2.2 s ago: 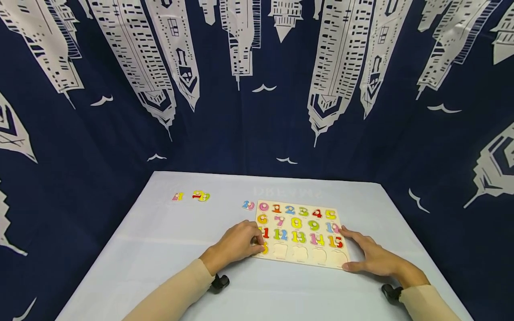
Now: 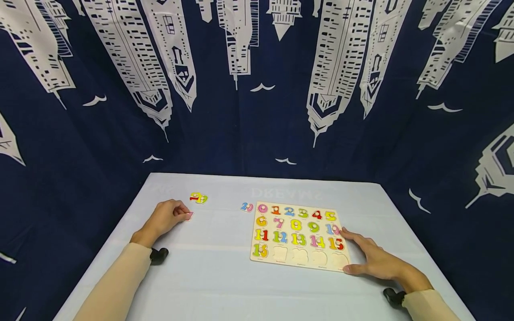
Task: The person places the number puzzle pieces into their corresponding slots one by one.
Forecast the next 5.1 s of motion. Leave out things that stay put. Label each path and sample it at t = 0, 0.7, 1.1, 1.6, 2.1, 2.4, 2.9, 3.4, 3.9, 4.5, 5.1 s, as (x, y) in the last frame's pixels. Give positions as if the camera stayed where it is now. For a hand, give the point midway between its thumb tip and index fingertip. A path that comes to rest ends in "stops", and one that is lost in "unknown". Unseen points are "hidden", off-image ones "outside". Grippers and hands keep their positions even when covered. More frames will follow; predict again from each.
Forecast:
yellow and pink number 17 piece: (187, 215) (196, 216) (217, 221) (250, 236) (276, 251) (280, 253) stops
left hand: (195, 215) (203, 215) (224, 220) (258, 235) (283, 250) (287, 251) (288, 253) (285, 248) (245, 215) (204, 200) (197, 201)

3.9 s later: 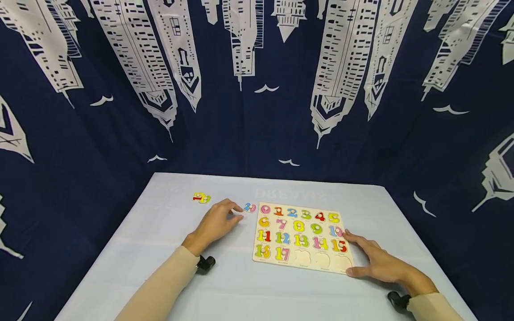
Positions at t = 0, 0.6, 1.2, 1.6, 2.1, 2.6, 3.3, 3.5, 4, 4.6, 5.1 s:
red and yellow number 18 piece: (198, 196) (199, 196) (196, 197) (195, 200) (193, 203) (203, 206) (241, 217) (257, 227) (292, 248) (305, 257) (307, 259)
left hand: (248, 215) (207, 200) (200, 201) (202, 200) (200, 205) (209, 205) (247, 218) (263, 227) (298, 248) (310, 256) (311, 257)

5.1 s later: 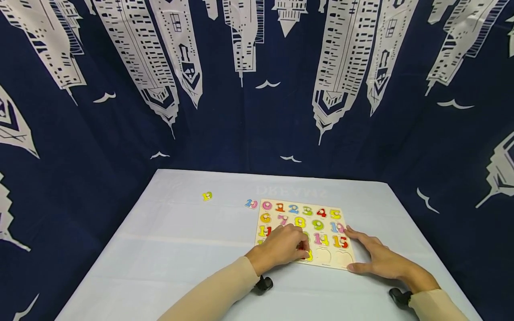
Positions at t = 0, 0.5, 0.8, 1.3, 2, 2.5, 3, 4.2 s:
yellow and green number 19 piece: (207, 195) (207, 195) (207, 195) (207, 195) (207, 195) (210, 197) (220, 200) (298, 237)
left hand: (312, 254) (310, 253) (301, 238) (244, 199) (214, 195) (215, 198) (227, 200) (304, 238)

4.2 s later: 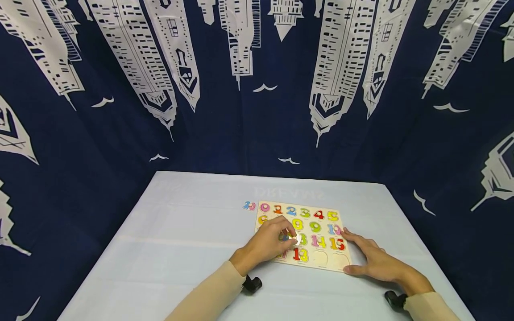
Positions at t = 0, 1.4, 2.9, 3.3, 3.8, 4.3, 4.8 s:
yellow and green number 19 piece: (295, 239) (321, 258) stops
blue and pink number 20 piece: (249, 205) (249, 205) (250, 205) (249, 207) (251, 207) (275, 209) (316, 241)
left hand: (301, 240) (327, 257) (256, 205) (254, 208) (256, 207) (282, 210) (322, 240)

